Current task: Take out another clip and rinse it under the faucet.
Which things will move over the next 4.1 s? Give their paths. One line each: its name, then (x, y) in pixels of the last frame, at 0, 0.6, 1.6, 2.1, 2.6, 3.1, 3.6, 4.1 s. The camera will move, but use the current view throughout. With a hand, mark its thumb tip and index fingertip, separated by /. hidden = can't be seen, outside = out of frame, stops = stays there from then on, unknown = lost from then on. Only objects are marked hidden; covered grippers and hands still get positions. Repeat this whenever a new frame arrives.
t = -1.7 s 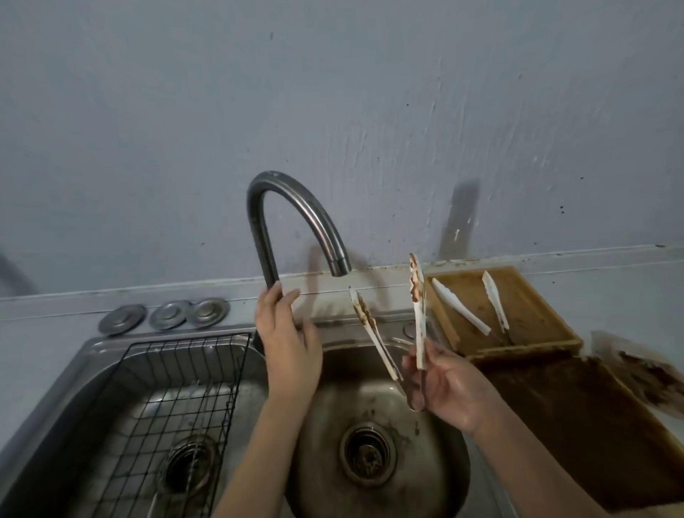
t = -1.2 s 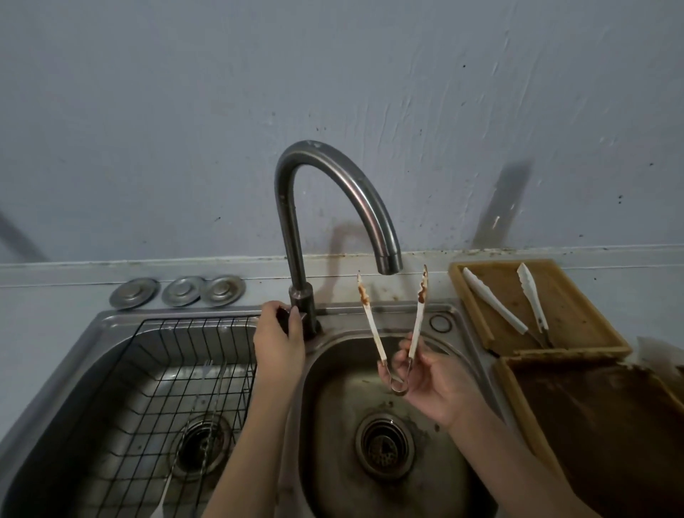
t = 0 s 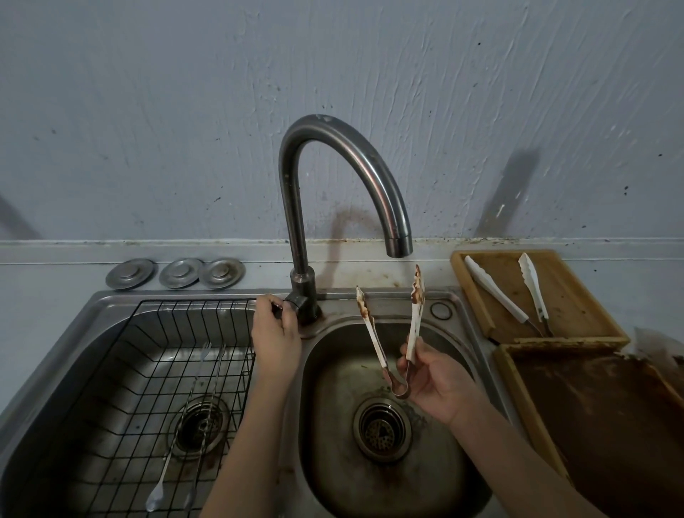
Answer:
white-tipped metal tongs: (394, 335) (394, 337) (389, 332) (362, 325) (373, 326) (382, 331) (373, 324) (370, 326)
left hand: (284, 303)/(285, 308) (283, 305)/(284, 309) (283, 313)/(262, 303) (378, 351)/(389, 337) (380, 333)/(395, 327) (399, 353)/(396, 327) (377, 345)/(382, 331) (376, 345)/(384, 338)
right hand: (411, 338)/(401, 342) (409, 339)/(402, 342) (398, 341)/(386, 346) (364, 328)/(368, 342) (404, 340)/(395, 329) (403, 336)/(402, 361) (384, 357)/(379, 363) (383, 360)/(375, 370)

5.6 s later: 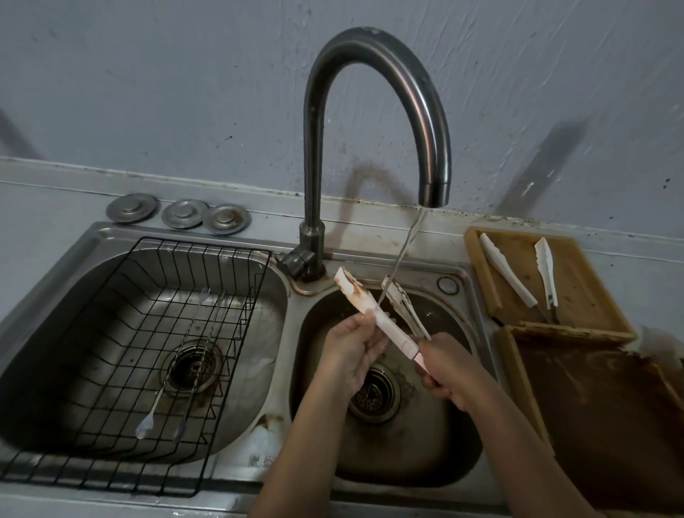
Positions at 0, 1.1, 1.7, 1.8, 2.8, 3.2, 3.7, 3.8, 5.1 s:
white-tipped metal tongs: (397, 326) (418, 340) (443, 346) (445, 348) (432, 333) (409, 334) (446, 327) (444, 325) (429, 326)
left hand: (374, 314)/(382, 316) (363, 313)/(377, 327) (388, 315)/(394, 324) (375, 305)/(396, 321) (401, 322)/(393, 315) (369, 314)/(367, 312) (372, 308)/(385, 306) (372, 304)/(384, 301) (362, 285)/(383, 274)
right hand: (417, 345)/(402, 347) (433, 361)/(443, 360) (468, 373)/(467, 382) (471, 376)/(467, 389) (450, 376)/(437, 375) (430, 371)/(419, 373) (470, 340)/(474, 343) (469, 339)/(471, 345) (441, 333)/(432, 357)

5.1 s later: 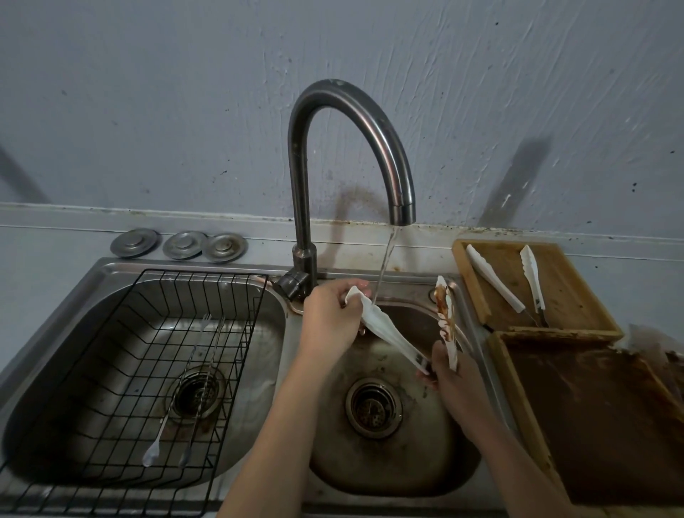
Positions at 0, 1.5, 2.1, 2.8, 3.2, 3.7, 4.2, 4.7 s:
white-tipped metal tongs: (419, 335) (378, 307) (365, 329) (368, 303) (370, 311) (389, 345) (390, 356) (397, 362)
left hand: (352, 300)/(372, 288) (367, 317)/(382, 309) (383, 350)/(379, 337) (363, 307)/(373, 301) (378, 316)/(381, 314) (399, 348)/(404, 353) (385, 340)/(382, 348) (370, 327)/(393, 352)
right hand: (432, 342)/(424, 366) (373, 319)/(367, 327) (374, 319)/(374, 349) (369, 319)/(352, 323) (372, 320)/(375, 342) (400, 340)/(408, 370) (403, 352)/(414, 381) (412, 357)/(421, 387)

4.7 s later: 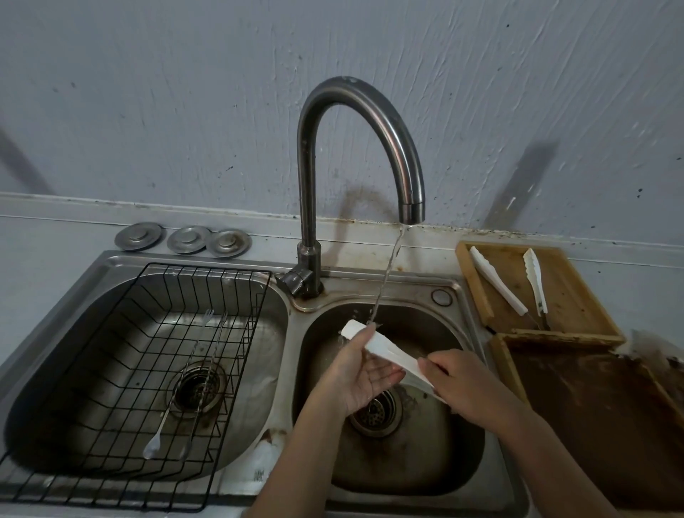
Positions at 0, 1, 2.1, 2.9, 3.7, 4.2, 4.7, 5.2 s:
white-tipped metal tongs: (400, 361) (408, 348) (430, 334) (398, 322) (397, 316) (394, 317) (379, 306) (368, 325)
left hand: (373, 325)/(395, 351) (351, 305)/(364, 313) (366, 329)/(372, 327) (366, 283)/(372, 279) (365, 258)/(381, 303) (346, 292)/(340, 285) (363, 317)/(379, 310) (338, 319)/(351, 309)
right hand: (415, 357)/(423, 386) (430, 353)/(429, 379) (452, 336)/(451, 337) (395, 337)/(385, 347) (400, 318)/(384, 358) (410, 303)/(405, 306) (376, 251)/(376, 277) (368, 329)/(392, 315)

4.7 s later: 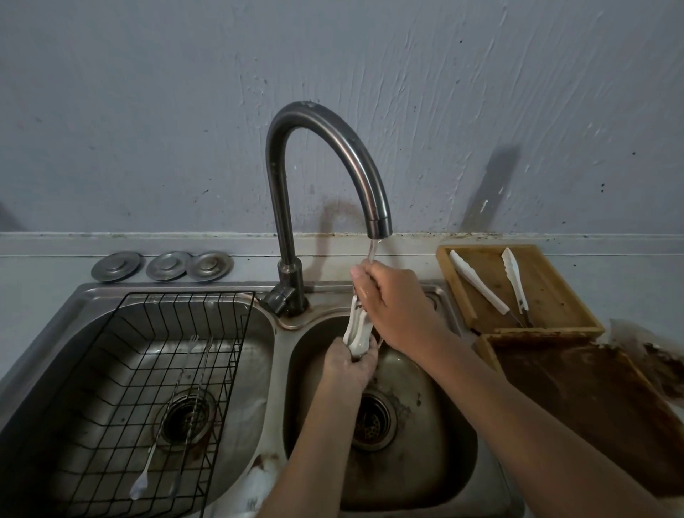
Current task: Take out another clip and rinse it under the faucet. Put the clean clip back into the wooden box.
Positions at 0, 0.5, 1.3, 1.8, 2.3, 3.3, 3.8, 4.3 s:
white-tipped metal tongs: (361, 318) (353, 338) (368, 349) (390, 423) (378, 375) (514, 266) (508, 284) (504, 292)
metal faucet handle: (276, 299) (276, 299) (277, 294) (278, 293) (281, 293) (292, 287) (297, 284) (297, 284)
left hand: (349, 330)/(364, 321) (324, 334)/(335, 323) (272, 300)/(264, 293) (274, 294)/(264, 286) (275, 295)/(266, 288) (443, 276)/(455, 276) (468, 277)/(483, 274) (455, 293)/(471, 281)
right hand: (351, 266)/(354, 291) (353, 343)/(376, 326) (371, 344)/(371, 376) (378, 396)/(395, 395) (373, 382)/(392, 382) (500, 263)/(513, 264) (512, 266)/(525, 254) (510, 280)/(522, 271)

